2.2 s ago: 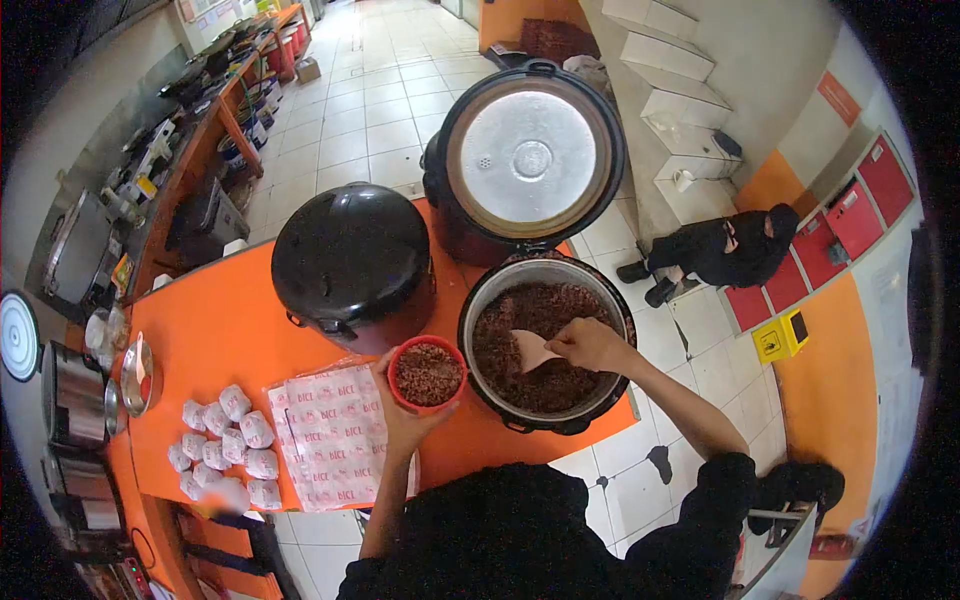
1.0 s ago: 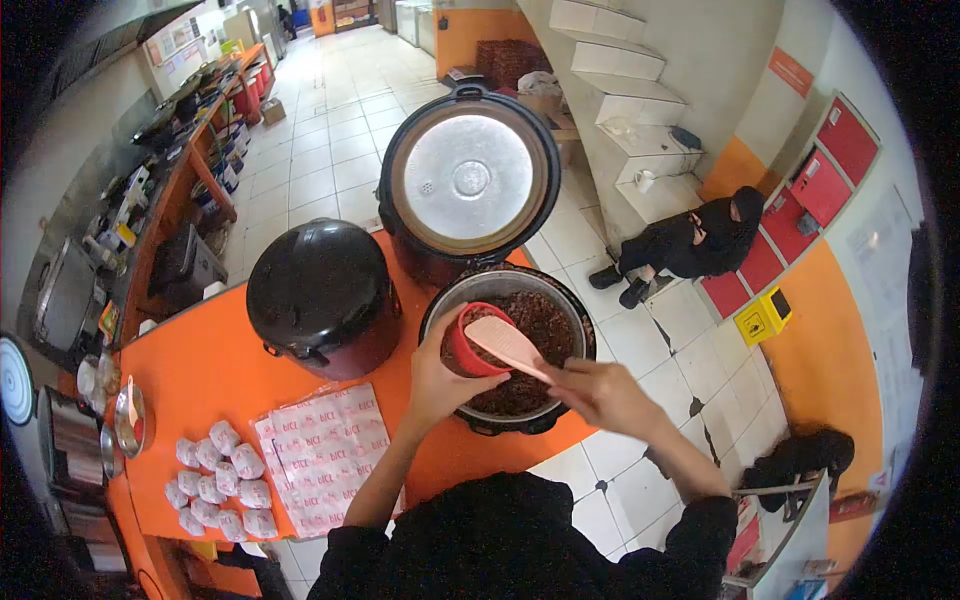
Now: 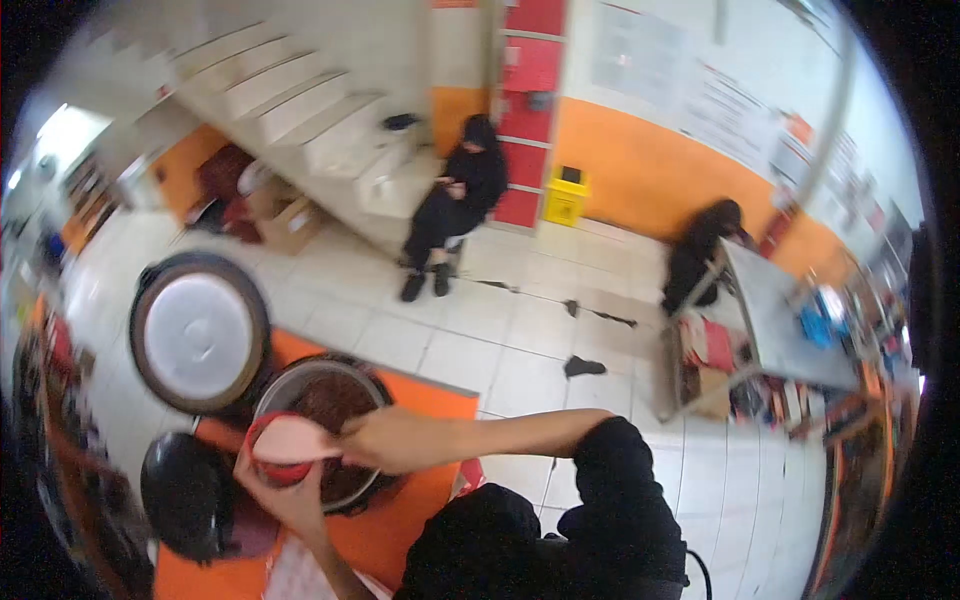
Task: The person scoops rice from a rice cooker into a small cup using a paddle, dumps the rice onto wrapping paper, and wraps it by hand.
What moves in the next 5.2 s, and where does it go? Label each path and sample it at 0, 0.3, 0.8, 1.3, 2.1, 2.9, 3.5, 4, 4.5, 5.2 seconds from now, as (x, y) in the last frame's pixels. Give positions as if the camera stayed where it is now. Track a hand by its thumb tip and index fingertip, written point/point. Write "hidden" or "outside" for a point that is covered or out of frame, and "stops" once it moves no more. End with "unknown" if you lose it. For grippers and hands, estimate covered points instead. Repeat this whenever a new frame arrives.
small red plastic cup: (281, 449) (275, 459) (252, 509) (286, 594) (327, 579) outside (362, 537) stops
pink rice paddle: (303, 441) (310, 456) (302, 432) (337, 434) stops
white wrapping paper printed RICE: (300, 577) (300, 577) (300, 577) (300, 577) (300, 577) outside outside outside stops
round portion of brown rice: (265, 452) (275, 453) (262, 514) outside outside outside outside stops
left hand: (319, 454)/(252, 441) (312, 463)/(250, 454) (279, 504)/(224, 505) (312, 577)/(274, 570) outside outside outside outside outside outside
right hand: (354, 455)/(346, 445) (368, 474)/(346, 453) (326, 443)/(330, 429) (290, 565)/(278, 592) (315, 573)/(306, 584) outside (354, 563)/(333, 538) outside outside outside

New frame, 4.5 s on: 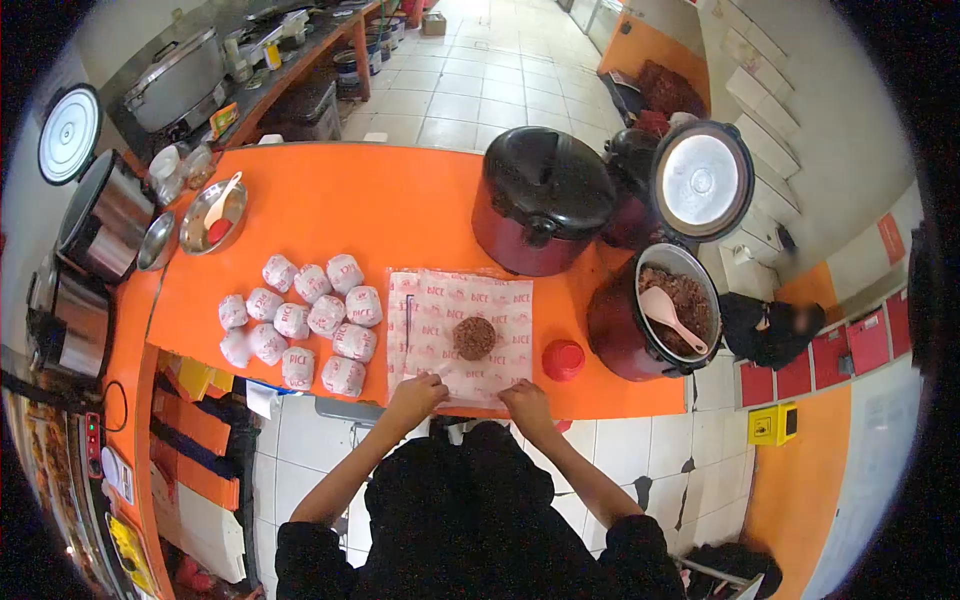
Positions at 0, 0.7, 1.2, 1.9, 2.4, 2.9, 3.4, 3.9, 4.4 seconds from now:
white wrapping paper printed RICE: (470, 339) (467, 338) (468, 341) (467, 342) (465, 354) (466, 372) stops
left hand: (440, 402)/(443, 397) (453, 400)/(450, 395) (449, 408)/(458, 391) (441, 377)/(444, 368) (422, 389)/(421, 383) (432, 337)/(423, 339) (467, 363)/(481, 343) (476, 380)/(491, 353) (477, 379)/(493, 353)
right hand: (505, 401)/(502, 397) (503, 397)/(502, 394) (500, 404)/(501, 396) (463, 393)/(470, 372) (508, 408)/(504, 400) (522, 349)/(520, 356) (514, 357)/(516, 363) (526, 379)/(517, 397) (514, 337)/(527, 325)

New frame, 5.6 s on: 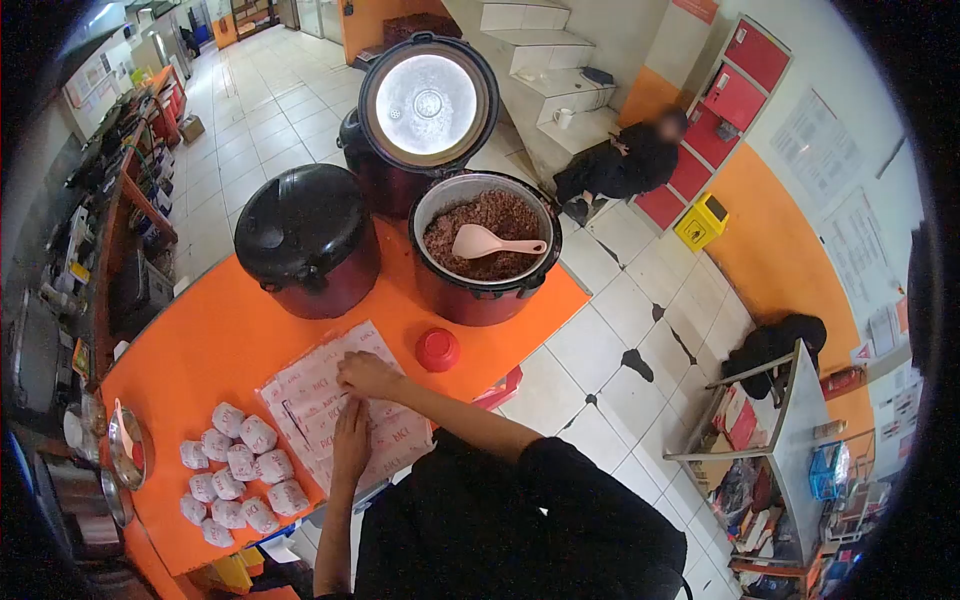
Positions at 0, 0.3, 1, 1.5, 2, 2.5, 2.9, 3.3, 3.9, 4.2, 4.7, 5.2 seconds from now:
white wrapping paper printed RICE: (375, 424) (359, 433) (370, 437) (360, 427) (366, 430) (363, 420) (361, 418) (364, 432) (384, 407) (432, 383) (486, 346) (495, 277)
left hand: (367, 426)/(361, 403) (327, 428)/(325, 415) (353, 408)/(353, 388) (339, 421)/(334, 404) (342, 438)/(341, 430) (339, 436)/(339, 429) (341, 424)/(332, 413) (345, 434)/(349, 425) (386, 407)/(385, 404) (422, 380)/(429, 374) (444, 333)/(472, 334) (485, 289)/(460, 271)
right hand: (348, 388)/(349, 384) (374, 419)/(365, 412) (374, 422)/(368, 417) (369, 394)/(367, 388) (390, 422)/(379, 410) (391, 416)/(385, 412) (378, 406)/(374, 392) (382, 424)/(374, 414) (406, 392)/(408, 390) (455, 369)/(458, 368) (512, 332)/(515, 321) (496, 307)/(500, 268)

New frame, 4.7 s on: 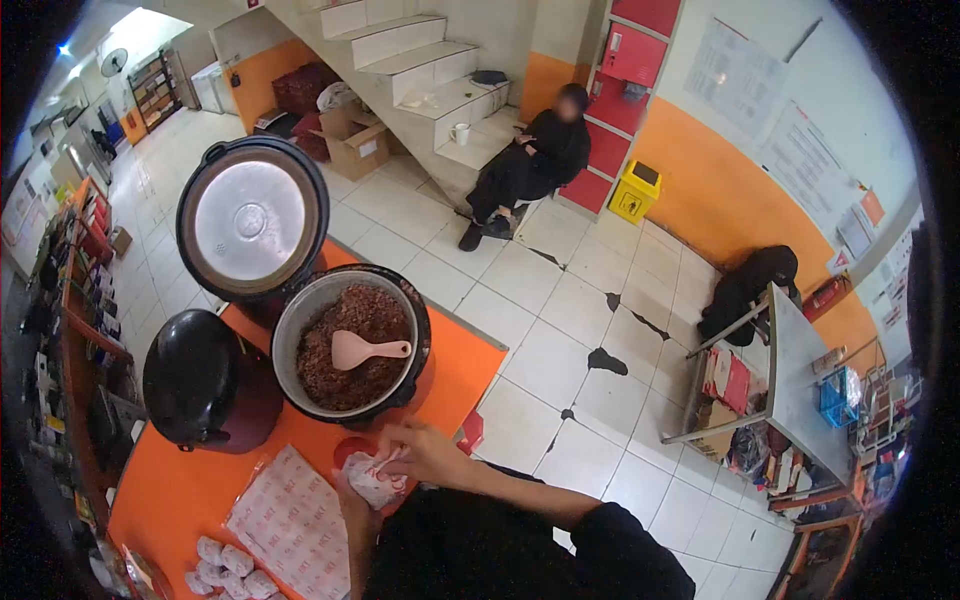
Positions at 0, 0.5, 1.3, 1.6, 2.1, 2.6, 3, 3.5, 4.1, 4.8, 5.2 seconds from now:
small red plastic cup: (353, 453) (353, 453) (353, 453) (353, 453) (353, 458) (338, 457) (337, 455) (267, 469) (266, 452) (289, 489) (294, 489)
white wrapping paper printed RICE: (372, 477) (339, 427) (296, 529) outside outside outside outside hidden hidden hidden hidden
left hand: (333, 468)/(365, 456) (325, 450)/(309, 423) (268, 538)/(279, 520) outside (215, 573)/(220, 589) (220, 553)/(217, 571) (226, 571)/(220, 581) (283, 481)/(238, 466) (301, 461)/(234, 451) (295, 441)/(251, 444) (300, 463)/(264, 468)
right hand: (386, 465)/(386, 453) (346, 463)/(344, 413) (345, 519)/(328, 510) (388, 498)/(368, 481) (361, 475)/(339, 463) (353, 470)/(325, 460) (349, 479)/(320, 461) (278, 495)/(269, 437) (309, 397)/(307, 362) (385, 398)/(387, 384) (384, 397)/(383, 386)

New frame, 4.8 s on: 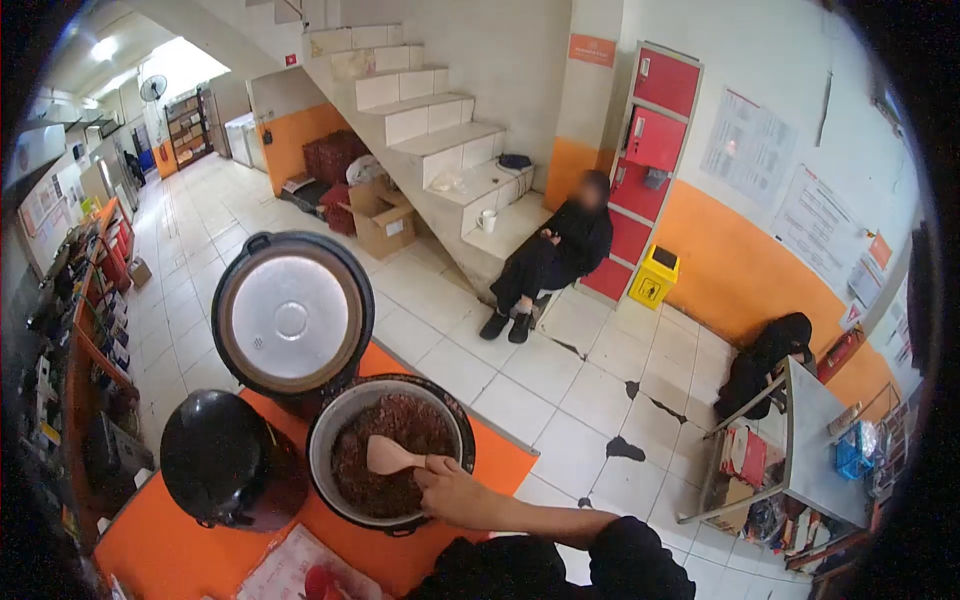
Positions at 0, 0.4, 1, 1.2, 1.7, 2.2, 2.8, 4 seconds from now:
small red plastic cup: (322, 583) (325, 581) (325, 578) (316, 578) (283, 533) (290, 491) (292, 487) (301, 482)
pink rice paddle: (399, 457) (397, 457) (397, 457) (395, 457) (394, 451) (396, 410) (395, 437) (390, 493)
left hand: (331, 540)/(282, 537) (332, 559)/(292, 558) (321, 554)/(292, 555) (313, 558)/(288, 560) (286, 565)/(269, 533) (288, 532)/(280, 495) (287, 514)/(281, 487) (297, 505)/(279, 481)
right hand: (429, 510)/(430, 497) (429, 510)/(429, 500) (426, 482)/(422, 473) (423, 484)/(424, 479) (437, 456)/(421, 441) (406, 412)/(413, 408) (432, 437)/(407, 430) (395, 498)/(415, 472)

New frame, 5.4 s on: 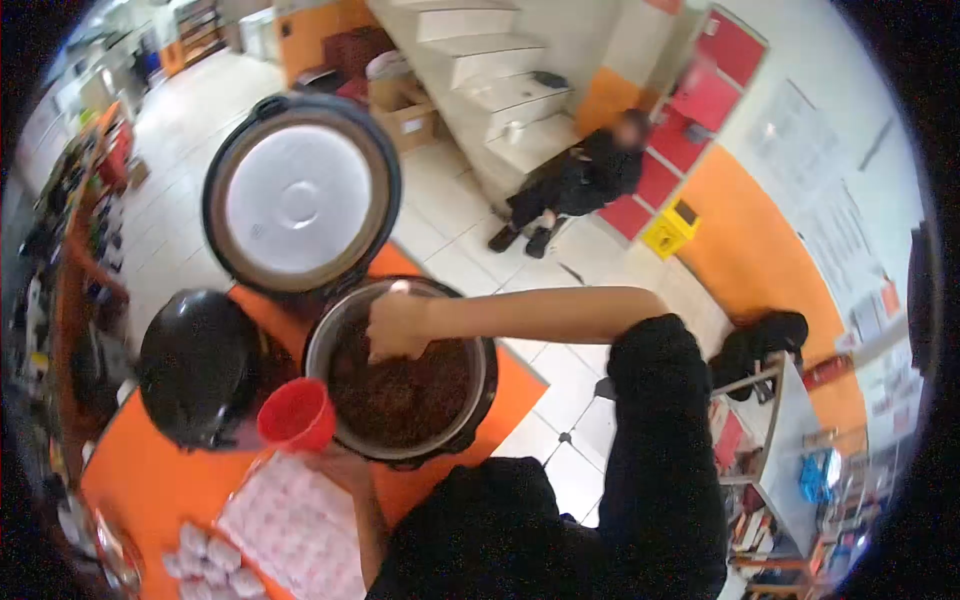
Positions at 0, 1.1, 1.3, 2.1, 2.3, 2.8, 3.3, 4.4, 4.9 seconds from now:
small red plastic cup: (297, 417) (272, 545) (159, 573) (273, 523) (292, 477) (299, 430) (294, 426) (394, 380) (370, 387)
pink rice paddle: hidden (427, 355) (427, 355) (391, 395) (397, 379) (382, 380) (375, 379) (430, 386) (425, 402)
left hand: (301, 443)/(289, 418) (281, 508)/(263, 482) (266, 532)/(248, 509) (264, 557)/(252, 518) (272, 515)/(266, 472) (288, 475)/(277, 435) (307, 453)/(281, 434) (399, 393)/(369, 356) (346, 404)/(358, 380)
right hand: (400, 352)/(386, 353) (279, 482)/(300, 486) (230, 589)/(260, 587) (405, 412)/(384, 392) (402, 376)/(391, 359) (416, 376)/(407, 371) (382, 386)/(397, 384) (463, 416)/(445, 387) (481, 429)/(456, 399)

